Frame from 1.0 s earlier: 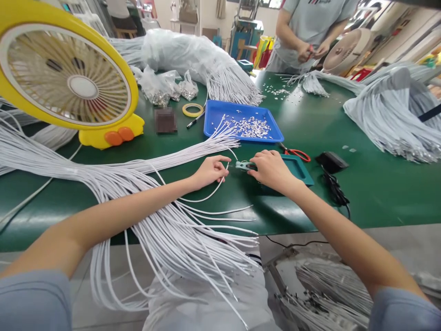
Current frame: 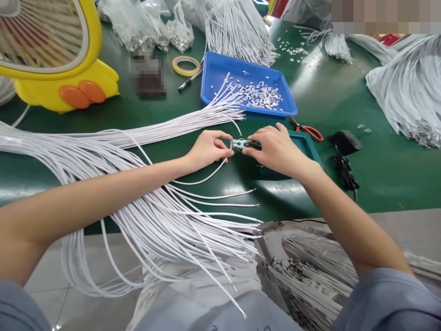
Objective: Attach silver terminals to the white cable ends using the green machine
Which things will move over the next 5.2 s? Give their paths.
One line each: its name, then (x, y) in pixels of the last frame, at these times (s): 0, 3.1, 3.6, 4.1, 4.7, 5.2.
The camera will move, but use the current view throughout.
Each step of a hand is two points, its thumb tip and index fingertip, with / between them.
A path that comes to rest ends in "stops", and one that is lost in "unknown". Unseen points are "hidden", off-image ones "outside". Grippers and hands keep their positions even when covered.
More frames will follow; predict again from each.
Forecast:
white cable: hidden (172, 110) (245, 125) (307, 213) (200, 172) (205, 169)
pale green clip on machine spindle: (240, 144) (254, 136) (254, 136) (254, 136) hidden hidden
left hand: (236, 154)/(235, 143) (165, 120)/(171, 122) (233, 131)/(233, 143) unknown

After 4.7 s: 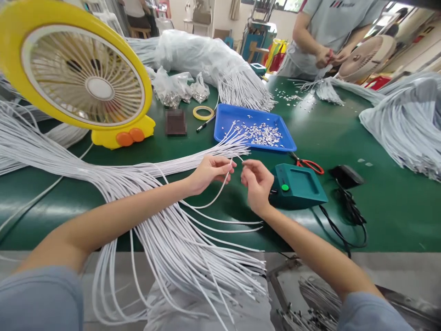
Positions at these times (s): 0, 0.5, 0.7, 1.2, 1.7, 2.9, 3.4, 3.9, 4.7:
left hand: (237, 166)/(236, 167) (242, 174)/(238, 177) (242, 175)/(238, 177) (243, 179)/(236, 176) (242, 178)/(236, 176) (242, 179)/(236, 176) (240, 173)/(235, 172) (242, 178)/(233, 176) (242, 180)/(233, 178)
right hand: (242, 171)/(238, 168) (243, 164)/(239, 154) (242, 164)/(239, 154) (238, 165)/(241, 156) (238, 166)/(240, 154) (234, 167)/(241, 159) (237, 166)/(242, 160) (236, 165)/(243, 159) (234, 167)/(242, 161)

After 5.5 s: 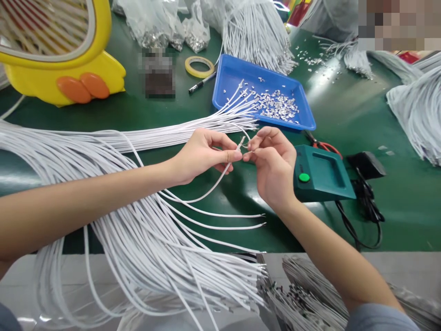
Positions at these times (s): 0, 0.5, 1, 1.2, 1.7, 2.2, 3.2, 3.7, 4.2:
white cable: (212, 189) (210, 188) (212, 191) (212, 191) (213, 190) (212, 189) (211, 191) (200, 187) (207, 189)
left hand: (252, 159)/(238, 156) (249, 158)/(239, 155) (253, 153)/(243, 161) (253, 155)/(243, 163) (254, 156)/(244, 159) (251, 150)/(243, 157) (254, 156)/(240, 157) (231, 149)/(237, 155) (245, 145)/(238, 150)
right hand: (253, 147)/(256, 135) (239, 145)/(248, 132) (253, 142)/(253, 123) (252, 143)/(254, 122) (245, 143)/(250, 126) (254, 141)/(255, 123) (240, 145)/(251, 130) (237, 151)/(248, 142) (246, 140)/(241, 126)

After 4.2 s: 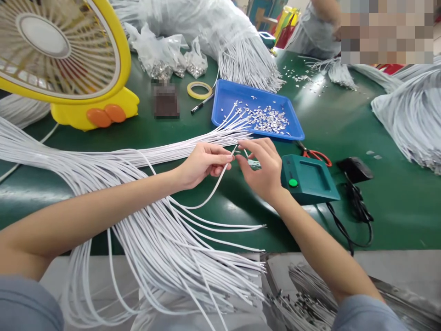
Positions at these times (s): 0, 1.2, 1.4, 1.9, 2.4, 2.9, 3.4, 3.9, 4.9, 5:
white cable: (210, 196) (193, 192) (213, 200) (210, 203) (212, 202) (211, 202) (211, 201) (210, 202) (227, 212) (226, 211)
pale green clip on machine spindle: (254, 164) (254, 164) (254, 164) (254, 165) (250, 168) (244, 168) (244, 168) (253, 165) stops
left hand: (238, 159)/(234, 162) (228, 161)/(233, 165) (236, 165)/(238, 164) (233, 176)/(237, 162) (237, 178)/(237, 165) (237, 177)/(236, 166) (235, 178)/(236, 167) (234, 177)/(236, 165) (265, 181)/(257, 183) (264, 177)/(256, 180)
right hand: (240, 154)/(235, 143) (236, 163)/(240, 168) (258, 152)/(253, 150) (261, 167)/(260, 164) (261, 173)/(262, 176) (254, 174)/(255, 176) (252, 174)/(254, 176) (268, 158)/(260, 153) (218, 181)/(215, 187) (218, 182)/(216, 189)

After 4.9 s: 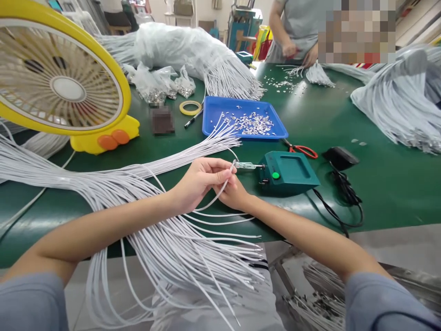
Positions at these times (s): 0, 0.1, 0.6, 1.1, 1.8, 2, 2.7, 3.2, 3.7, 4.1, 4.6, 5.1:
white cable: (214, 200) (213, 198) (233, 171) (239, 230) (194, 147) hidden hidden hidden hidden hidden hidden hidden
white cable: hidden hidden hidden hidden hidden hidden (195, 136) (201, 107) (240, 183) (206, 192) (207, 194) (202, 193)
left hand: (239, 171)/(236, 174) (237, 168)/(234, 172) (237, 173)/(235, 174) (257, 224)/(255, 228) (185, 149)/(186, 149) (179, 152)/(181, 150) (184, 144)/(183, 146) (202, 119)/(204, 130) (246, 194)/(238, 200) (229, 161)/(227, 164) (232, 165)/(226, 175) (231, 168)/(227, 176)
right hand: (212, 182)/(210, 188) (212, 183)/(211, 190) (212, 183)/(205, 188) (212, 183)/(205, 185) (205, 232)/(191, 231) (204, 231)/(191, 233) (205, 227)/(192, 228) (205, 227)/(191, 228) (211, 183)/(219, 193) (227, 159)/(222, 154) (225, 164)/(220, 154) (223, 165)/(226, 167)

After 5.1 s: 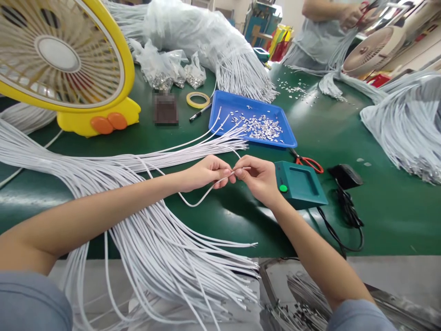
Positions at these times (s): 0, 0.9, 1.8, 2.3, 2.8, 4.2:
white cable: (203, 200) (207, 200) (210, 199) (208, 197) (209, 197) (213, 200)
left hand: (239, 176)/(232, 183) (241, 177)/(233, 185) (244, 185)/(233, 181) (239, 174)/(232, 176) (243, 181)/(234, 176) (241, 182)/(233, 180)
right hand: (230, 171)/(232, 173) (233, 171)/(235, 174) (232, 171)/(234, 173) (248, 159)/(248, 162) (235, 169)/(243, 154) (232, 170)/(244, 166)

